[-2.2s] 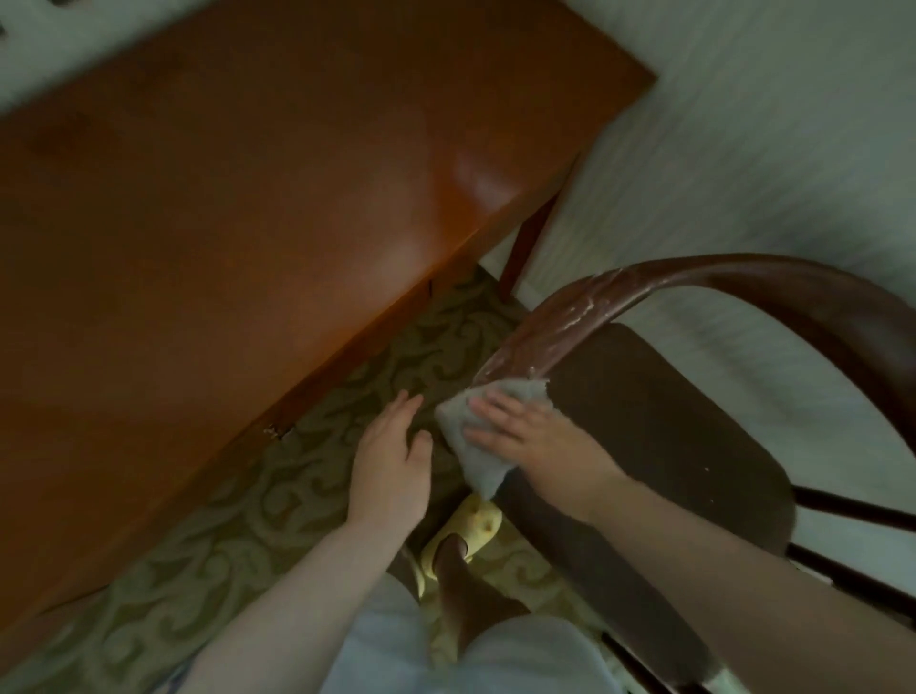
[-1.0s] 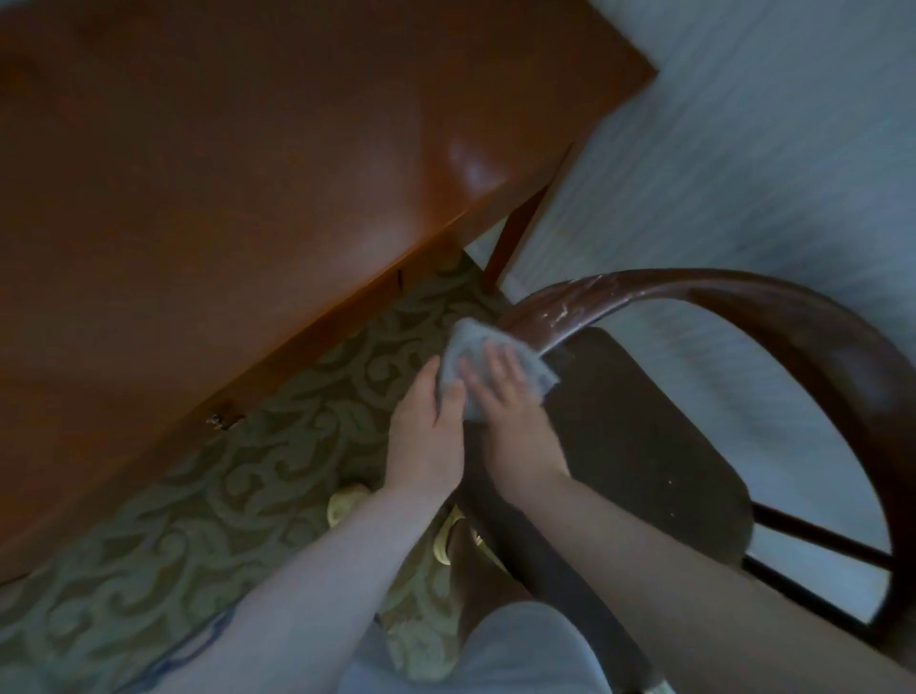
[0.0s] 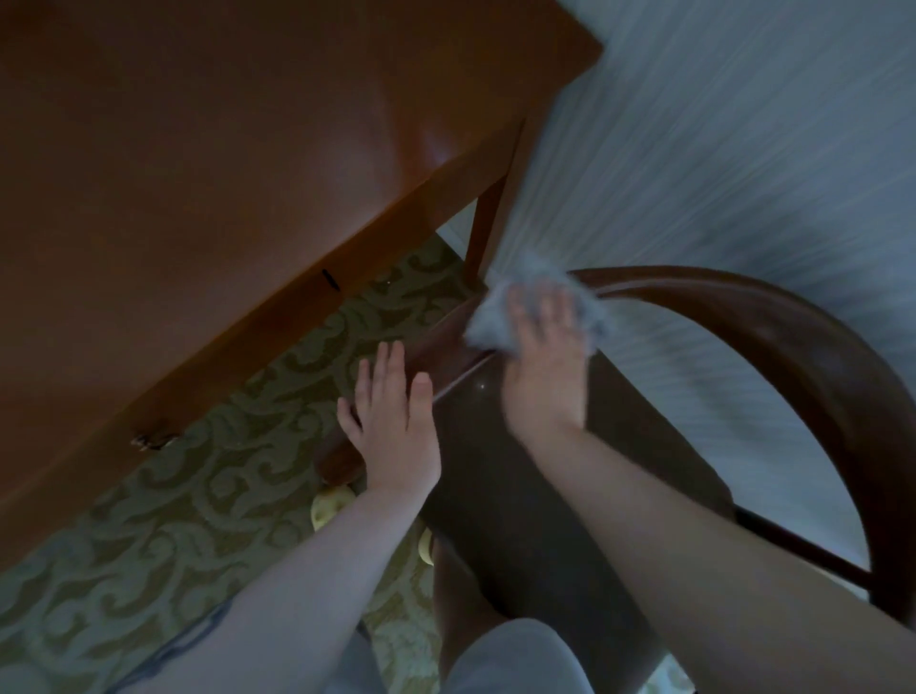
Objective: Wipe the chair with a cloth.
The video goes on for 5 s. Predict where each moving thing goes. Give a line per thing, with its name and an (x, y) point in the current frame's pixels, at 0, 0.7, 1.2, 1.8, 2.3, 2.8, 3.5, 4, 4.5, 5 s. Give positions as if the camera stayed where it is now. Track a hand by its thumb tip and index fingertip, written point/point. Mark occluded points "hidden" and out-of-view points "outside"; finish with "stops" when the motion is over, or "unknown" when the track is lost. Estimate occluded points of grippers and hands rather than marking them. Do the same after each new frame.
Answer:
gray cleaning cloth: (534, 310) (532, 281) (900, 386) (791, 625) outside outside outside (910, 607) outside outside
left hand: (417, 374)/(397, 334) (481, 334)/(460, 305) (684, 371)/(676, 313) (666, 504)/(668, 448) outside/(732, 668) outside/(727, 672) outside outside outside outside
right hand: (521, 348)/(520, 277) (524, 311)/(503, 252) (868, 408)/outside (790, 646)/(821, 612) outside outside outside/(851, 687) outside/(903, 598) outside outside

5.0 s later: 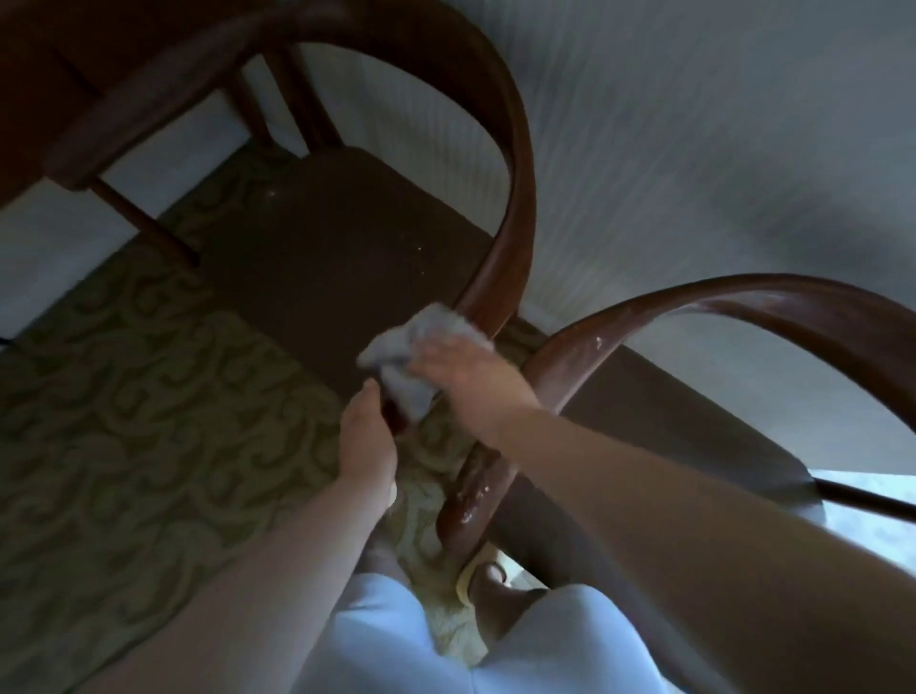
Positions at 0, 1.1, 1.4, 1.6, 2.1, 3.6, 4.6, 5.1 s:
gray cleaning cloth: (418, 358) (465, 328) (479, 285) (430, 342) (311, 335) (320, 208) (457, 293) (372, 264)
left hand: (373, 374)/(389, 383) (410, 364)/(420, 369) (382, 352)/(411, 354) (378, 361)/(414, 372) (250, 325)/(268, 329) (246, 203)/(236, 197) (358, 245)/(359, 220) (363, 243)/(364, 218)
right hand: (446, 381)/(401, 337) (468, 360)/(460, 318) (455, 322)/(460, 278) (413, 377)/(419, 332) (314, 353)/(323, 329) (301, 235)/(311, 197) (430, 315)/(458, 287) (337, 296)/(338, 254)

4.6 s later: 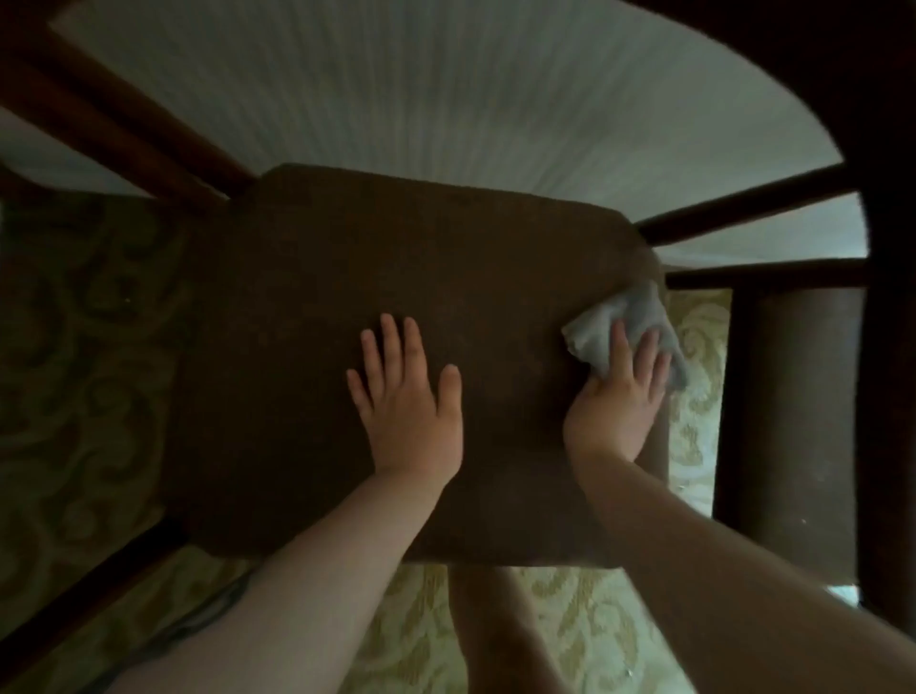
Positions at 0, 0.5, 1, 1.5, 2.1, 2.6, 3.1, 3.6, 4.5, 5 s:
gray cleaning cloth: (625, 333) (468, 364) (570, 254) (518, 296) (241, 236) (250, 465) (452, 479) (610, 478) outside outside
left hand: (447, 360)/(406, 312) (449, 351)/(411, 303) (393, 328)/(350, 283) (393, 339)/(348, 299) (201, 422)/(144, 419) (200, 500)/(150, 492) (355, 507)/(313, 453) (439, 530)/(416, 464) outside/(885, 643) outside
right hand: (601, 386)/(624, 325) (451, 443)/(412, 388) (549, 294)/(549, 233) (487, 340)/(493, 274) (257, 286)/(200, 240) (286, 534)/(223, 493) (471, 528)/(433, 474) (577, 510)/(605, 461) (900, 648)/outside outside

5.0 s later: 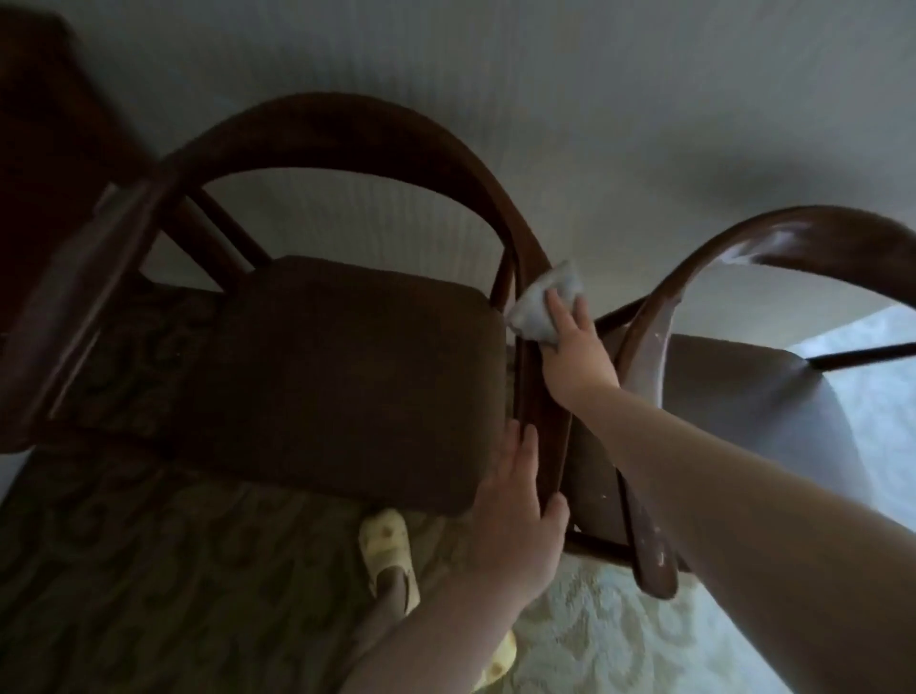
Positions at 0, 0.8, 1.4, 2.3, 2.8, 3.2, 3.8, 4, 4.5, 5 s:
gray cleaning cloth: (547, 303) (474, 141) (396, 128) (537, 354) (657, 567) (667, 486) (646, 493) (667, 465) (643, 358) (658, 307)
left hand: (563, 479)/(533, 411) (536, 314)/(546, 259) (542, 320)/(533, 254) (534, 425)/(525, 405) (599, 471)/(581, 417) (636, 509)/(595, 453) (648, 500)/(599, 463) (655, 469)/(607, 436) (650, 404)/(605, 374) (640, 336)/(616, 332)
right hand: (547, 340)/(549, 287) (466, 149)/(471, 159) (433, 168)/(381, 142) (529, 383)/(522, 344) (682, 609)/(638, 554) (687, 531)/(661, 479) (642, 540)/(617, 495) (643, 529)/(633, 471) (639, 387)/(616, 345) (643, 350)/(622, 309)

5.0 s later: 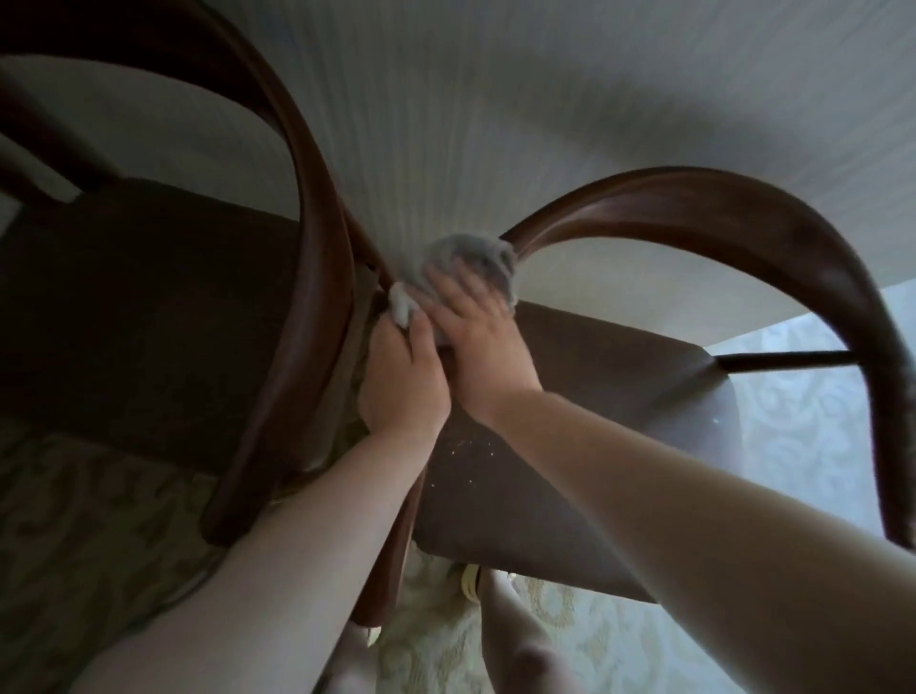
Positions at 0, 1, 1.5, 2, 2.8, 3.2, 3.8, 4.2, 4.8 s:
gray cleaning cloth: (461, 278) (484, 260) (389, 417) (385, 511) outside outside outside outside (857, 299)
left hand: (411, 311)/(406, 303) (432, 338)/(424, 312) (348, 526)/(354, 504) (365, 538)/(373, 503) (894, 657)/(840, 606) outside/(887, 621) outside/(896, 513) (901, 463)/(887, 450) (868, 434)/(828, 422)
right hand: (436, 328)/(415, 275) (475, 301)/(459, 259) (420, 430)/(389, 413) (389, 575)/(366, 531) outside outside outside outside/(898, 471) (869, 329)/(848, 306)

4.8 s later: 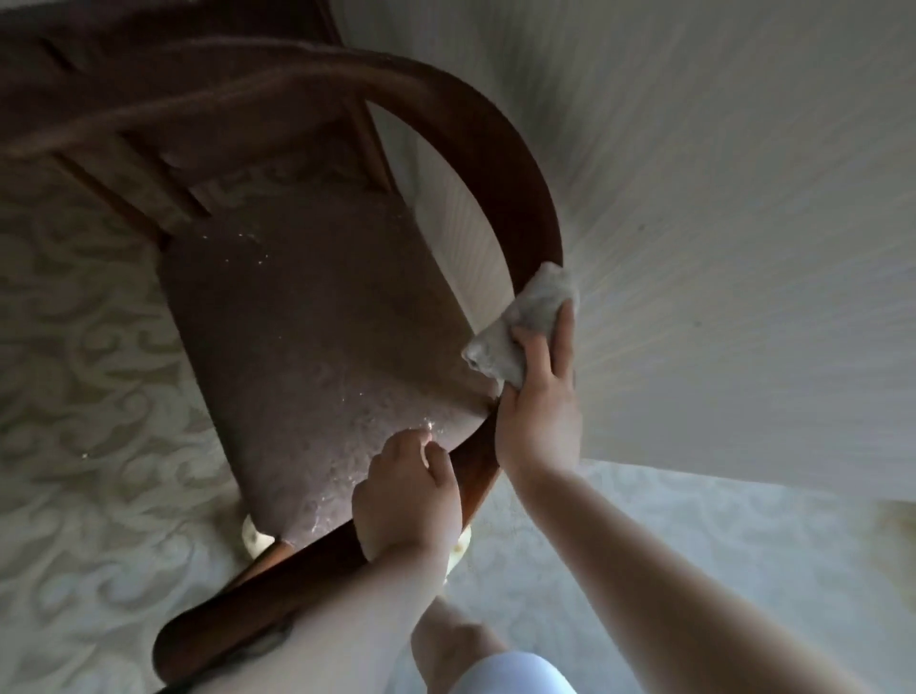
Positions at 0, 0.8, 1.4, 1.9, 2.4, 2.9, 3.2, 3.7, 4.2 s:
gray cleaning cloth: (524, 328) (500, 419) (249, 616) (309, 606) (246, 555) (258, 428) (298, 390) (432, 419) (299, 428)
left hand: (426, 443)/(430, 427) (384, 487)/(388, 465) (186, 649)/(186, 572) (183, 644)/(200, 563) (195, 546)/(223, 472) (225, 417)/(263, 377) (268, 363)/(306, 336) (306, 364)/(349, 337) (283, 369)/(329, 348)
right hand: (517, 370)/(506, 321) (500, 466)/(459, 416) (248, 668)/(207, 596) (283, 660)/(275, 583) (200, 595)/(206, 526) (235, 455)/(251, 393) (255, 402)/(286, 358) (396, 415)/(438, 407) (258, 429)/(309, 407)

